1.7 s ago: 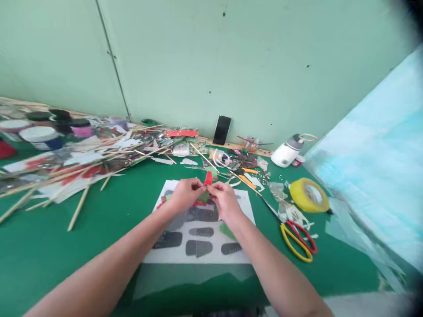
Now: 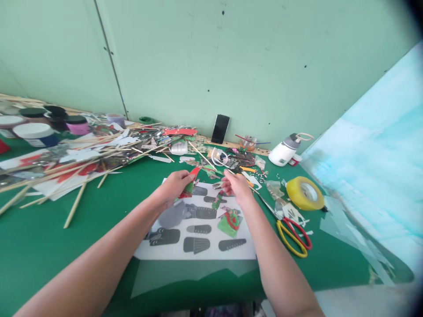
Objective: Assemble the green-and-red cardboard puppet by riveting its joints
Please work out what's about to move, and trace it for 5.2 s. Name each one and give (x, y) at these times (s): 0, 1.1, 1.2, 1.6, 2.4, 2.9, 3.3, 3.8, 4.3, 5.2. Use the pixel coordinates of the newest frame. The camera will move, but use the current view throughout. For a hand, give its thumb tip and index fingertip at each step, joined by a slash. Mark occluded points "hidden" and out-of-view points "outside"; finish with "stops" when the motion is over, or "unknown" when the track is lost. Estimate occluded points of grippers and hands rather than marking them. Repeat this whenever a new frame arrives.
green-and-red puppet torso with jointed arms: (192, 180) (203, 169) (201, 170) (180, 150) (184, 154) (186, 154) (187, 156) (193, 161) (191, 164) (194, 170)
green puppet skirt piece with red arc: (229, 222) (229, 222) (229, 222) (229, 222) (229, 222) (227, 230) (226, 221) (224, 218) (224, 217) (206, 230)
left hand: (201, 174)/(193, 182) (199, 176)/(194, 190) (200, 176)/(197, 187) (185, 161)/(184, 165) (185, 165)/(185, 168) (182, 164)/(181, 165) (183, 164)/(181, 167) (189, 170)/(188, 172) (189, 171)/(185, 175) (196, 180)/(191, 184)
right hand: (224, 169)/(225, 180) (203, 185)/(201, 188) (202, 186)/(201, 189) (222, 174)/(220, 177) (241, 161)/(239, 166) (225, 236)/(239, 225) (229, 227)/(238, 215) (225, 221)/(232, 210) (230, 215)/(233, 202) (224, 217)/(225, 225)

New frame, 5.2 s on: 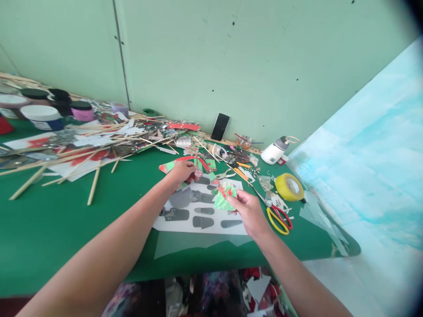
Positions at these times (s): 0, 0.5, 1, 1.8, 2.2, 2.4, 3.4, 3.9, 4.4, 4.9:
green-and-red puppet torso with jointed arms: (195, 163) (191, 167) (176, 167) stops
green puppet skirt piece with red arc: (225, 197) (217, 192) (212, 188) (194, 170) (197, 169) (198, 170) (203, 173) (200, 169) (200, 170) (202, 174)
metal punch pliers: (225, 174) (225, 174) (225, 174) (225, 174) (224, 175) (227, 172) (216, 176) (218, 175) (217, 180) (218, 180)
gray-and-pink cardboard puppet piece: (229, 185) (229, 195) (230, 206) stops
left hand: (202, 169)/(198, 173) (207, 166)/(202, 175) (214, 178)/(212, 179) (195, 160)/(191, 159) (201, 166)/(198, 163) (202, 166)/(199, 164) (209, 166)/(206, 167) (205, 160)/(202, 162) (206, 162)/(201, 165) (208, 165)/(205, 167)
right hand: (229, 197)/(230, 204) (220, 193)/(221, 197) (223, 180)/(221, 185) (257, 164)/(251, 165) (231, 179)/(226, 177) (232, 176)/(231, 178) (219, 177)/(214, 185) (217, 181)/(218, 188) (216, 184)/(216, 190) (216, 185)/(216, 191)

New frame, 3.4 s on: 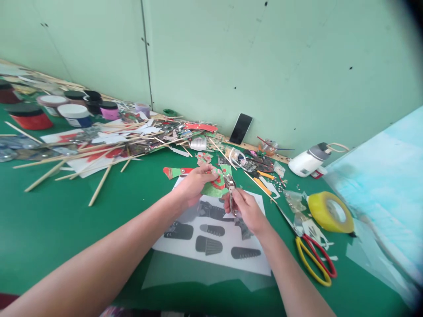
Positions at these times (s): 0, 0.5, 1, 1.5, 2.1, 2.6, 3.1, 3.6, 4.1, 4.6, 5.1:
green puppet skirt piece with red arc: (215, 183) (210, 178) (211, 179) (213, 184) (213, 188) (209, 197) (208, 200) (207, 202) (205, 203) stops
metal punch pliers: (230, 188) (233, 188) (232, 193) (233, 193) (239, 190) (238, 198) (235, 202) (232, 203) stops
left hand: (222, 174)/(219, 175) (218, 167)/(214, 169) (218, 170)/(212, 173) (221, 174)/(217, 175) (223, 182)/(222, 181) (220, 191)/(223, 190) (218, 194)/(222, 194) (216, 198)/(221, 198) (209, 199)/(216, 201) (208, 196)/(215, 198) (211, 197)/(219, 197)
right hand: (234, 189)/(228, 199) (231, 194)/(232, 202) (230, 198)/(230, 204) (229, 199)/(229, 206) (237, 196)/(241, 204) (237, 204)/(241, 210) (235, 207)/(239, 216) (232, 209)/(234, 215) (228, 211)/(231, 217) (230, 210)/(235, 218) (231, 209)/(237, 219)

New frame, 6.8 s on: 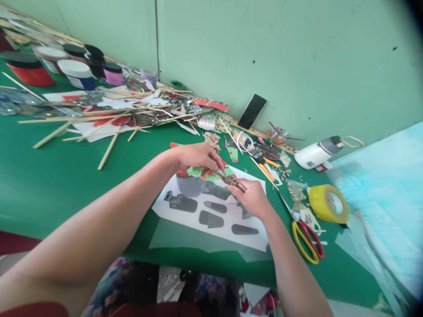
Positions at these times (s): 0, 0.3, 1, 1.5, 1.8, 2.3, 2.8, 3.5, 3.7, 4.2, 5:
green puppet skirt piece with red arc: (208, 173) (216, 156) (200, 132) (207, 134) (205, 132) (209, 131) (201, 132) stops
metal punch pliers: (231, 180) (234, 170) (217, 147) (221, 152) (221, 153) (224, 151) (222, 166) (220, 167) (217, 174) (217, 178) (219, 180)
left hand: (219, 171)/(225, 172) (206, 120)/(211, 134) (241, 153)/(246, 155) (241, 159)/(247, 159) (242, 162)/(248, 163) (241, 157)/(243, 151) (233, 144)/(231, 140) (226, 145)/(231, 143) (225, 146)/(230, 144) (227, 146)/(229, 144) (232, 149)/(235, 146)
right hand: (228, 187)/(239, 196) (232, 176)/(233, 187) (219, 158)/(212, 159) (220, 162)/(216, 171) (221, 165)/(226, 180) (221, 163)/(219, 172) (212, 165)/(215, 179) (210, 165)/(213, 177) (221, 166)/(214, 181) (228, 167)/(211, 181) (222, 168)/(217, 183)

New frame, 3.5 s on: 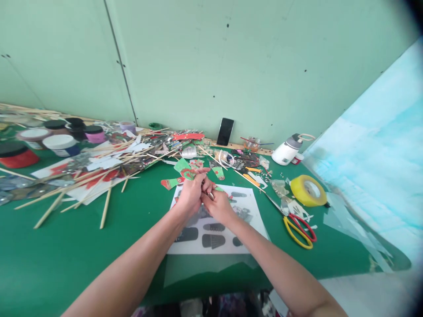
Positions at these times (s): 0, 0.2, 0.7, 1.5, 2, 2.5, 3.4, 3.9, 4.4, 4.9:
green puppet skirt piece with red arc: (185, 169) (184, 168) (187, 169) (186, 171) (195, 165) (198, 161) (195, 161) (209, 174) (213, 177) (204, 180)
metal punch pliers: (209, 193) (208, 201) (210, 203) (211, 205) (212, 197) (213, 180) (208, 181) (202, 176) (192, 165) (185, 159)
left hand: (208, 175)/(212, 172) (208, 176)/(212, 173) (210, 176)/(210, 174) (213, 179)/(214, 176) (216, 174)/(216, 172) (232, 188)/(229, 188) (222, 187)/(220, 197) (217, 185)/(222, 191) (206, 173)/(204, 183) (191, 164)/(198, 168)
right hand: (201, 194)/(206, 203) (209, 193)/(207, 207) (216, 190)/(205, 207) (212, 193)/(210, 208) (213, 189)/(210, 205) (217, 185)/(213, 188) (219, 182)/(209, 189) (217, 185)/(206, 202) (217, 176)/(220, 185) (206, 183)/(205, 189)

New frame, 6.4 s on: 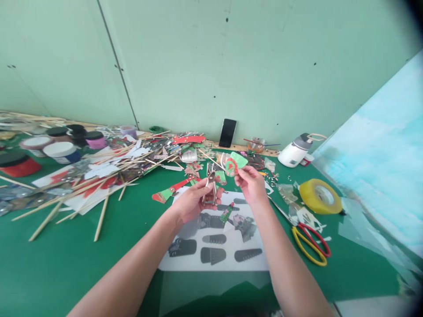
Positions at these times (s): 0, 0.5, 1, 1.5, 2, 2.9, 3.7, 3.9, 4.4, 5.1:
green puppet skirt piece with red arc: (235, 164) (250, 168) (244, 171) (250, 172) (250, 174) (247, 178) (244, 175) stops
metal punch pliers: (210, 182) (230, 200) (232, 200) (235, 204) (238, 207) (235, 207) (232, 203) (230, 203) (229, 202) (229, 200)
left hand: (215, 185)/(220, 184) (243, 219)/(233, 222) (243, 221)/(234, 224) (244, 229)/(235, 232) (246, 232)/(235, 231) (245, 231)/(235, 231) (239, 227)/(235, 230) (238, 224)/(233, 227) (235, 225)/(227, 223) (239, 220)/(226, 222)
right hand: (240, 171)/(243, 171) (251, 175)/(253, 174) (247, 177)/(249, 178) (252, 179)/(251, 173) (252, 180)/(248, 174) (251, 182)/(246, 176) (248, 181)/(243, 176) (248, 181)/(243, 177) (248, 181)/(244, 177) (247, 179)/(246, 179)

